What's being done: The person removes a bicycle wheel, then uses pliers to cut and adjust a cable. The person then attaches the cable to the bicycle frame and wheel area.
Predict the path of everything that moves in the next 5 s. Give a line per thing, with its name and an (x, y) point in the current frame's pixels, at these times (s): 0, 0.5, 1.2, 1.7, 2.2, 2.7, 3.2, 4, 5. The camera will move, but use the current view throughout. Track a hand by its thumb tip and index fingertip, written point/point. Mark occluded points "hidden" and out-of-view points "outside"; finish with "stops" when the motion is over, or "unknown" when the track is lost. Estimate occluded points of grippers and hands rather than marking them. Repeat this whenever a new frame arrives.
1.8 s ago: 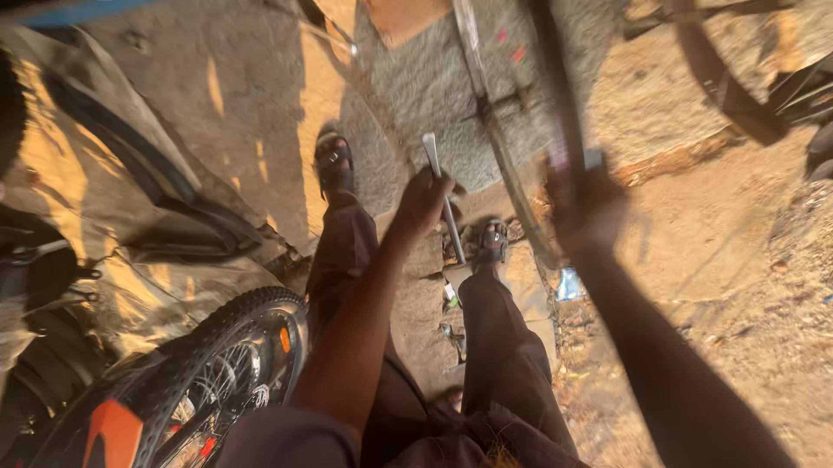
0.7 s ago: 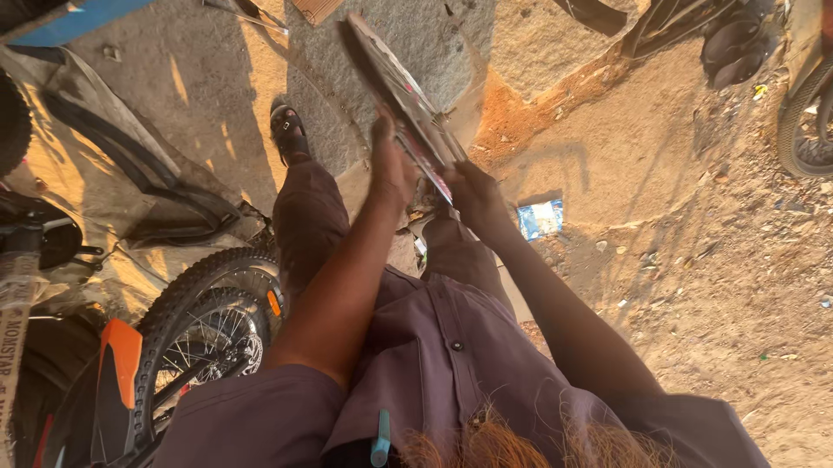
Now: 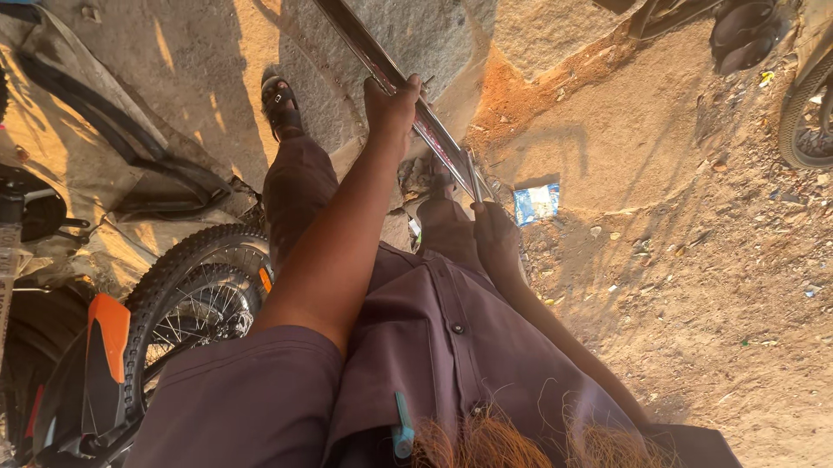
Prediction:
spoked bicycle wheel: (401, 97) (407, 97) (405, 92) (391, 86) (403, 95) (391, 98) (400, 98) (405, 84) (385, 81)
flat metal tire lever: (474, 185) (480, 191) (467, 166) (468, 170) (470, 175) (471, 179) (466, 175) (441, 118) (479, 185)
left hand: (418, 78)/(398, 80) (420, 75)/(399, 74) (424, 89)/(403, 84) (416, 83)/(399, 82) (382, 86)/(420, 104) (353, 69)/(401, 91) (361, 50)/(404, 72) (421, 72)/(384, 74) (373, 42)/(318, 33)
right hand: (478, 214)/(477, 214) (481, 214)/(482, 213) (481, 190)/(476, 186) (468, 172)/(469, 175) (447, 140)/(460, 152) (489, 192)/(493, 198) (481, 191)/(480, 189) (449, 127)/(451, 135) (500, 204)/(497, 202)

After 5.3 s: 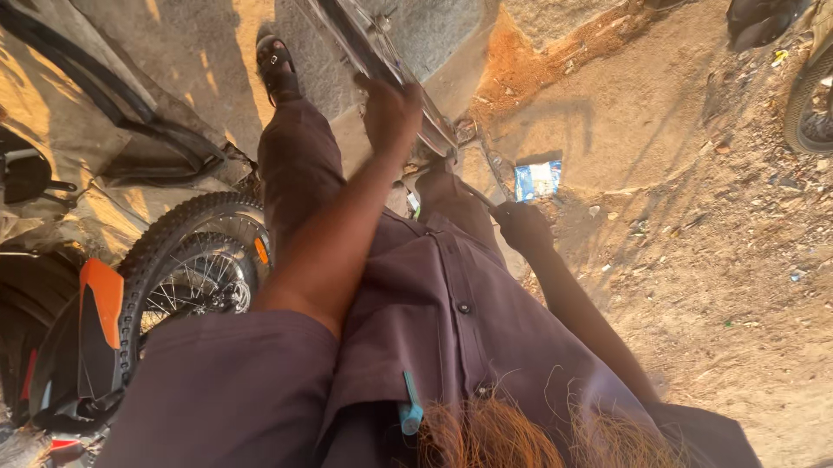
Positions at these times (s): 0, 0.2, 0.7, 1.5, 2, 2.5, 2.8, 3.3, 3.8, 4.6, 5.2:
spoked bicycle wheel: (384, 62) (392, 66) (381, 58) (381, 72) (374, 71) (371, 76) (369, 75) (357, 62) (355, 66) (355, 74) (347, 64)
flat metal tire lever: (480, 198) (498, 207) (488, 181) (418, 106) (415, 101) (415, 87) (433, 145) (473, 149) (477, 150) (478, 161) (483, 170)
left hand: (409, 82)/(353, 73) (365, 28)/(318, 24) (404, 94)/(373, 85) (430, 110)/(411, 108) (432, 113)/(411, 110) (428, 117)/(411, 114) (424, 112)/(396, 99) (402, 83)/(347, 22) (390, 81)/(349, 14) (357, 36)/(327, 14) (375, 94)/(333, 47)
right hand: (502, 217)/(501, 218) (510, 223)/(515, 231) (503, 217)/(498, 206) (430, 121)/(430, 106) (428, 127)/(429, 109) (427, 112)/(430, 94) (442, 166)/(445, 157) (481, 178)/(488, 170) (484, 174)/(490, 167) (486, 186)/(490, 176) (489, 191)/(492, 186)

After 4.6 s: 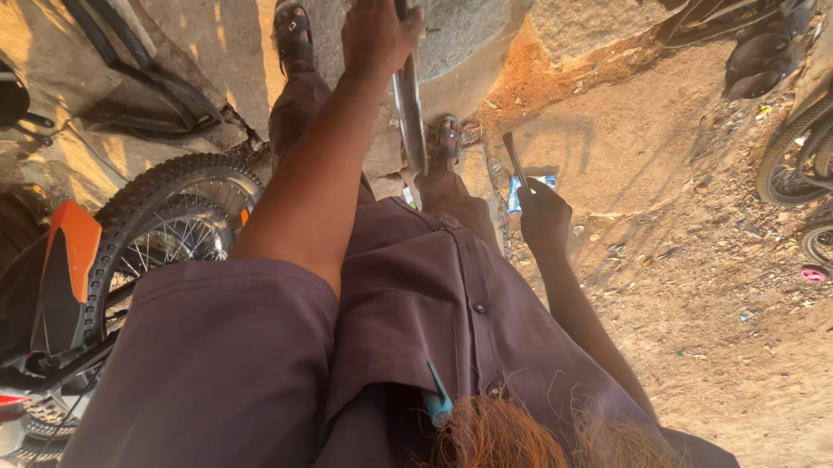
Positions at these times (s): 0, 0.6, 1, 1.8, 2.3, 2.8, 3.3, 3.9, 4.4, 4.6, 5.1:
spoked bicycle wheel: (406, 58) (404, 47) (406, 44) (391, 11) (389, 19) (417, 33) (421, 19) (427, 15) (432, 3) (427, 5) outside
flat metal tire lever: (517, 165) (514, 175) (514, 189) (512, 188) (506, 175) (462, 147) (460, 120) (459, 114) (471, 106) (465, 111) (455, 77)
left hand: (417, 20)/outside (426, 82)/(395, 26) (417, 1)/outside (405, 11)/outside (390, 1)/outside outside outside outside outside outside outside
right hand: (522, 190)/(525, 181) (518, 197)/(520, 191) (518, 208)/(522, 203) (518, 206)/(520, 202) (511, 197)/(515, 194) (469, 166)/(473, 155) (474, 140)/(472, 128) (470, 140)/(469, 129) (484, 126)/(479, 121) (471, 123)/(471, 114) (454, 101)/(456, 101)

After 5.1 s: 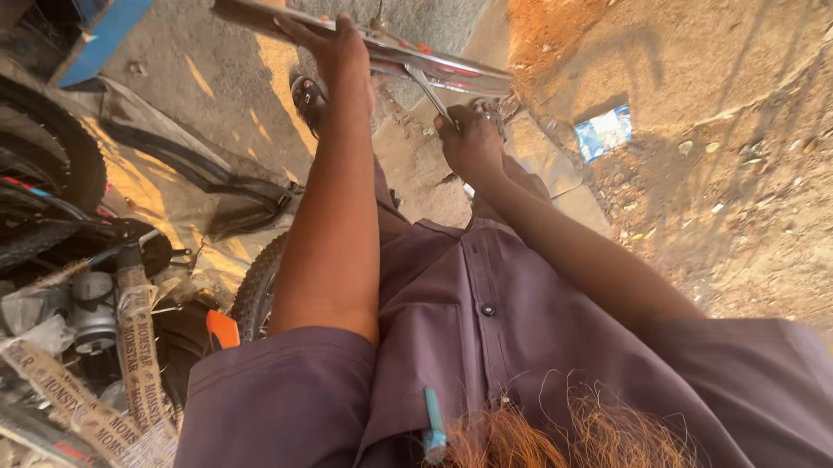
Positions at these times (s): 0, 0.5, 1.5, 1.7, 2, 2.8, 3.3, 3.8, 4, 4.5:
spoked bicycle wheel: (371, 47) (375, 49) (380, 54) (376, 59) (377, 73) (389, 79) (362, 64) (357, 59) (340, 67) (330, 66)
flat metal tire lever: (431, 95) (449, 105) (539, 165) (547, 157) (565, 159) (568, 155) (570, 166) (568, 165) (572, 161) (571, 157)
left hand: (339, 19)/(279, 21) (335, 22)/(277, 21) (360, 63)/(297, 37) (414, 136)/(359, 107) (357, 56)/(308, 15) (367, 47)/(324, 23) (386, 118)/(332, 81) (391, 125)/(336, 95) (369, 114)/(312, 88) (341, 91)/(278, 67)
right hand: (439, 116)/(445, 114) (455, 133)/(458, 141) (551, 179)/(556, 181) (559, 175)/(561, 178) (574, 178)/(579, 179) (577, 176)/(582, 178) (577, 181)/(582, 183) (574, 180)/(581, 179) stops

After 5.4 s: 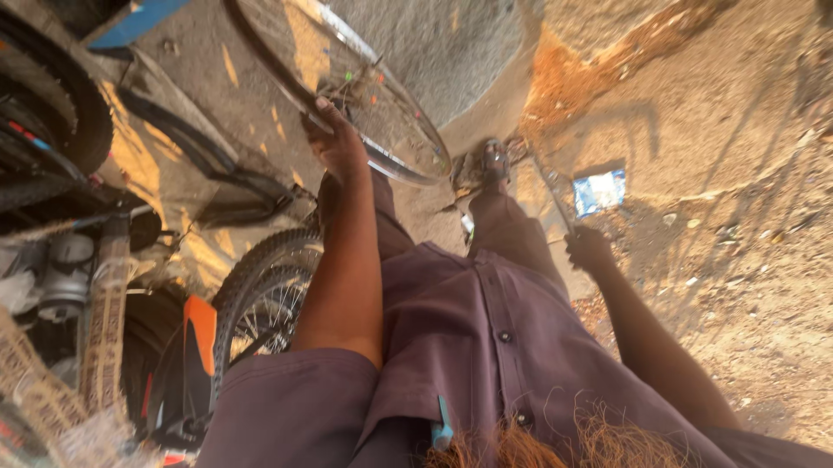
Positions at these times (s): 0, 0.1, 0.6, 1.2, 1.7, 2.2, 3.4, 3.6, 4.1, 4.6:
spoked bicycle wheel: (341, 81) (345, 83) (350, 87) (343, 98) (354, 106) (407, 158) (435, 209) (442, 198) (502, 202) (606, 257)
flat metal tire lever: (562, 211) (563, 218) (546, 220) outside stops
left hand: (325, 105)/(300, 110) (336, 96)/(300, 104) (334, 75)/(298, 80) (332, 97)/(316, 107) (373, 121)/(329, 126) (416, 173)/(367, 163) (439, 220)/(438, 219) (458, 224)/(456, 217) (369, 249)/(354, 240) (357, 276)/(341, 265)
right hand: (566, 236)/(567, 237) (566, 243)/(566, 243) (546, 229)/(539, 223) (518, 103)/(525, 83) (562, 241)/(563, 231) (596, 251)/(595, 241) (492, 262)/(494, 223) (497, 255)/(500, 220) (536, 240)/(547, 212) (609, 282)/(612, 272)

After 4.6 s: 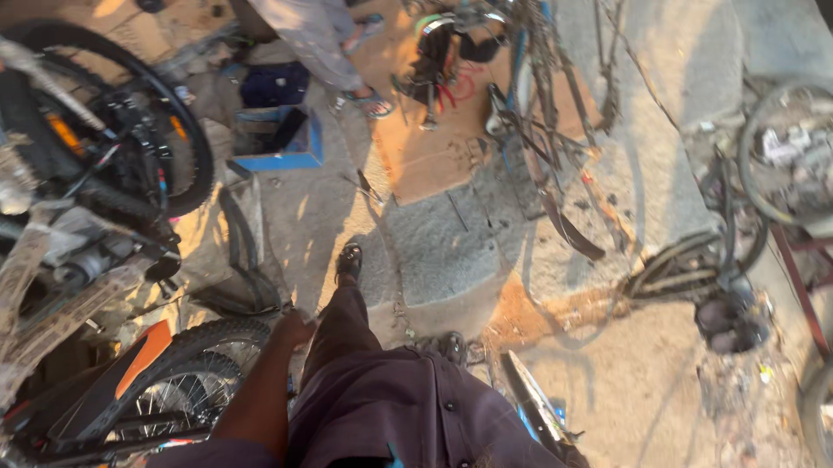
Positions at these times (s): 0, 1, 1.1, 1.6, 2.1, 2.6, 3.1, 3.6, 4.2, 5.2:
spoked bicycle wheel: (534, 403) (515, 353) (514, 349) (532, 389) (533, 402) (517, 335) (494, 312) (442, 287) (429, 269) (450, 268)
left hand: (325, 319)/(316, 312) (314, 311)/(307, 308) (317, 307)/(310, 303) (306, 325)/(300, 318) (322, 358)/(308, 350) (332, 376)/(320, 373) (309, 410)/(295, 409) (252, 387)/(242, 381) (250, 361)/(241, 357) (273, 349)/(264, 348)
right hand: (533, 426)/(538, 426) (520, 381)/(517, 399) (520, 380)/(518, 396) (529, 409)/(535, 430) (530, 422)/(538, 420) (521, 354)/(531, 361) (496, 332)/(504, 326) (458, 311)/(475, 305) (436, 284)/(456, 276) (456, 274)/(473, 270)

